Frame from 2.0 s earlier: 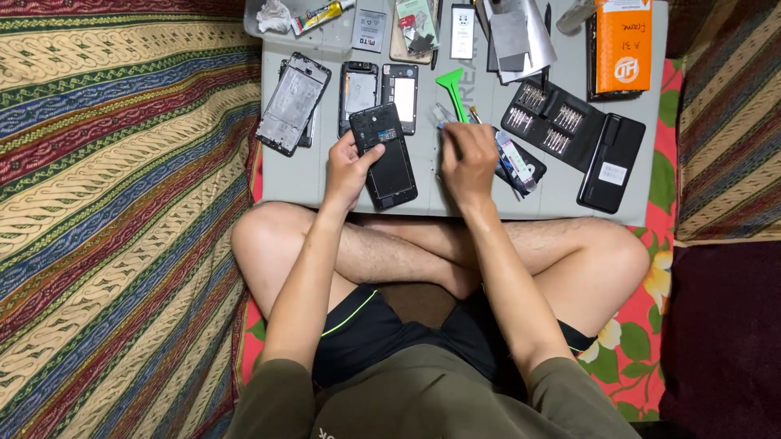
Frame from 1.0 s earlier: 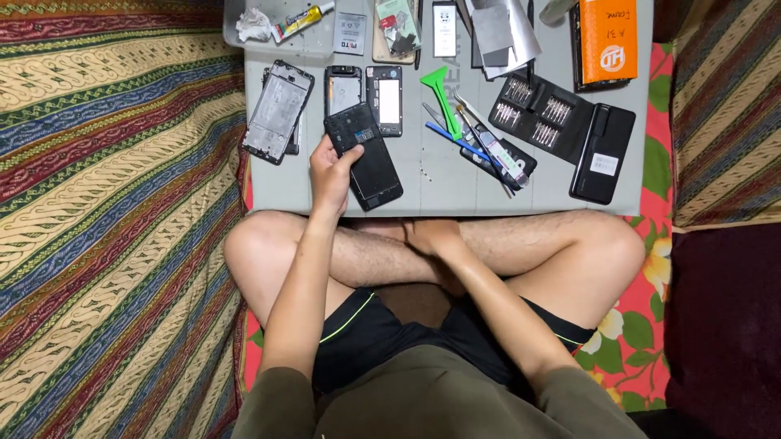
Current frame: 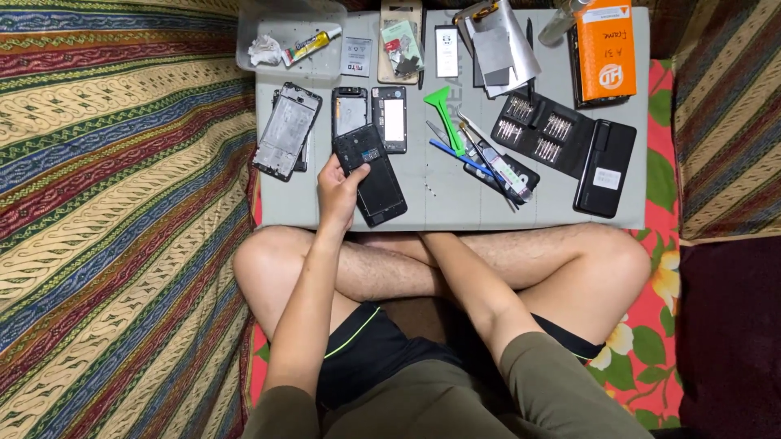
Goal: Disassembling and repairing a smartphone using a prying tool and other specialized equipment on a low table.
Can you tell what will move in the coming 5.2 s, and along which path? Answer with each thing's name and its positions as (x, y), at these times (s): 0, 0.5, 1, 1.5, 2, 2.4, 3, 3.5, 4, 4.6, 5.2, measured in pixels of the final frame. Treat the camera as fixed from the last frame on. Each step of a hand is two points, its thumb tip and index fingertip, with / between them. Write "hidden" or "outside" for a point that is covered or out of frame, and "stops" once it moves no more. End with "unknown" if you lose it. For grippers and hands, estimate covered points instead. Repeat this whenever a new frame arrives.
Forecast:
black smartphone with back cover removed: (370, 174) (371, 172) (371, 174) (370, 172) (372, 174) (373, 173) (375, 176) (384, 179) (389, 186) (394, 191) (396, 192)
gold and black screwdriver: hidden hidden (447, 176) (438, 172) (468, 156) (464, 126) stops
thin dark-handled brush: (489, 169) (489, 169) (489, 169) (489, 169) (491, 171) (491, 173) (493, 175) (497, 185) (483, 174) (452, 177) (446, 178)
left hand: (365, 168)/(357, 154) (365, 167)/(357, 153) (364, 165)/(357, 152) (364, 165)/(358, 153) (366, 165)/(358, 154) (368, 165)/(361, 153) (369, 167)/(362, 155) (381, 170)/(373, 157) (388, 175)/(381, 163) (396, 180)/(390, 164) (397, 182)/(389, 161)
right hand: (407, 223)/(409, 219) (396, 258)/(392, 255) (448, 182)/(448, 184) (442, 177)/(450, 171) (467, 161)/(466, 159) (467, 132)/(466, 130) (493, 176)/(493, 173) (483, 184)/(485, 173) (480, 153)/(468, 167) (443, 171)/(447, 169) (436, 182)/(441, 174)

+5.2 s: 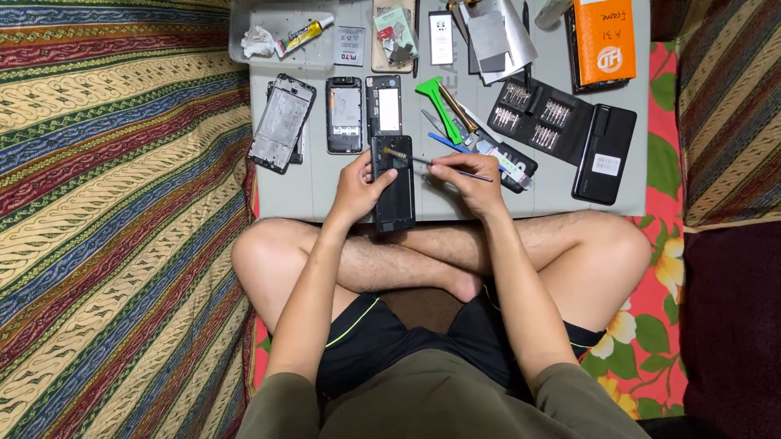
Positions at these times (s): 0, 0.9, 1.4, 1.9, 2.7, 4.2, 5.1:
right hand: (432, 171)/(436, 164) (440, 161)/(443, 160) (444, 153)/(444, 155) (444, 154)/(443, 158) (458, 148)/(454, 157) (456, 150)/(451, 161) (453, 151)/(449, 162)

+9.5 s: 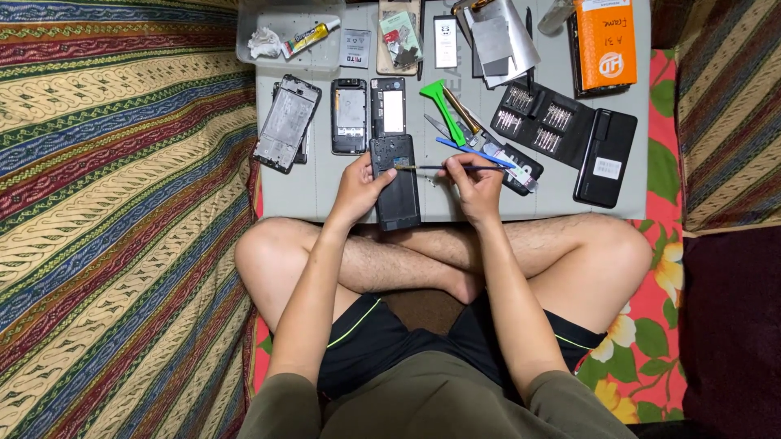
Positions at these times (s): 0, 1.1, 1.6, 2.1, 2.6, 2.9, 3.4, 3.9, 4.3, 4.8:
black smartphone with back cover removed: (395, 183) (395, 183) (396, 184) (397, 183) (397, 183) (402, 189) (405, 223) (412, 261) (409, 260) (406, 254)
thin dark-handled brush: (451, 167) (454, 164) (439, 161) (437, 158) (439, 162) (444, 172) (466, 214) (483, 278) (473, 330) (470, 328)
left hand: (394, 172)/(391, 159) (395, 172)/(391, 159) (395, 171)/(391, 160) (396, 171)/(391, 158) (397, 173)/(392, 159) (401, 180)/(396, 166) (404, 209)/(396, 197) (405, 250)/(395, 235) (401, 255)/(395, 246) (402, 254)/(400, 253)
right hand: (447, 159)/(444, 165) (463, 150)/(454, 161) (441, 155)/(434, 155) (427, 163)/(427, 157) (429, 166)/(428, 161) (433, 176)/(433, 170) (461, 214)/(460, 208) (477, 279)/(470, 267) (452, 314)/(466, 321) (454, 314)/(464, 321)

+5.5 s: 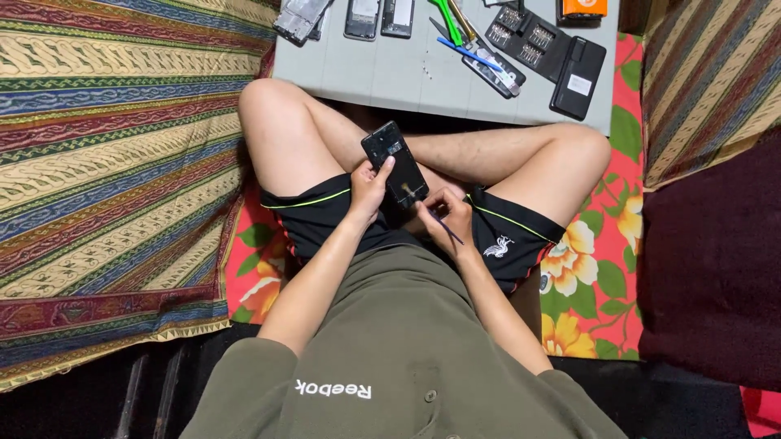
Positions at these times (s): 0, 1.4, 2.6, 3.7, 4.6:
thin dark-handled brush: (433, 216) (446, 203) (426, 196) (429, 183) (438, 194)
left hand: (389, 157)/(387, 163) (390, 156)/(388, 161) (389, 148)/(388, 165) (383, 140)/(391, 151) (380, 145)/(388, 153)
right hand: (420, 204)/(428, 207) (431, 195)/(438, 198) (449, 175)/(430, 188) (462, 169)/(437, 175) (470, 171)/(444, 183)

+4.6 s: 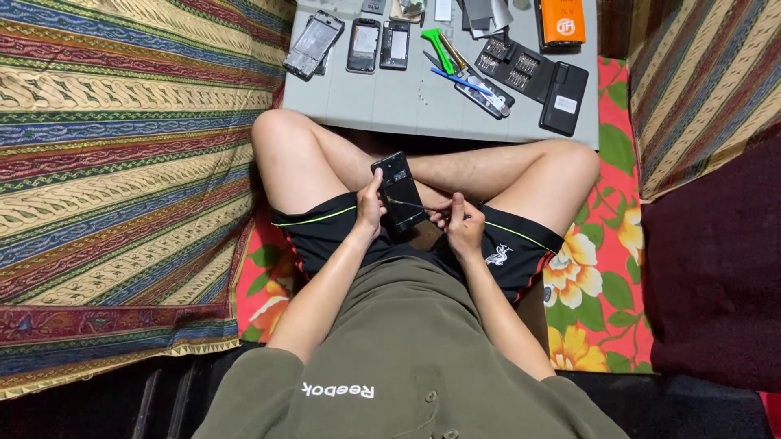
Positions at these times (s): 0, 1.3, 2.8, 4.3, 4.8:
thin dark-handled brush: (432, 212) (432, 208) (438, 207) (439, 189) (433, 190)
left hand: (378, 173)/(386, 181) (383, 170)/(391, 182) (381, 168)/(390, 178) (391, 170)/(397, 181) (394, 172)/(397, 188)
right hand: (459, 190)/(437, 202) (463, 187)/(442, 204) (441, 194)/(432, 207) (450, 192)/(439, 184) (438, 195)/(429, 191)

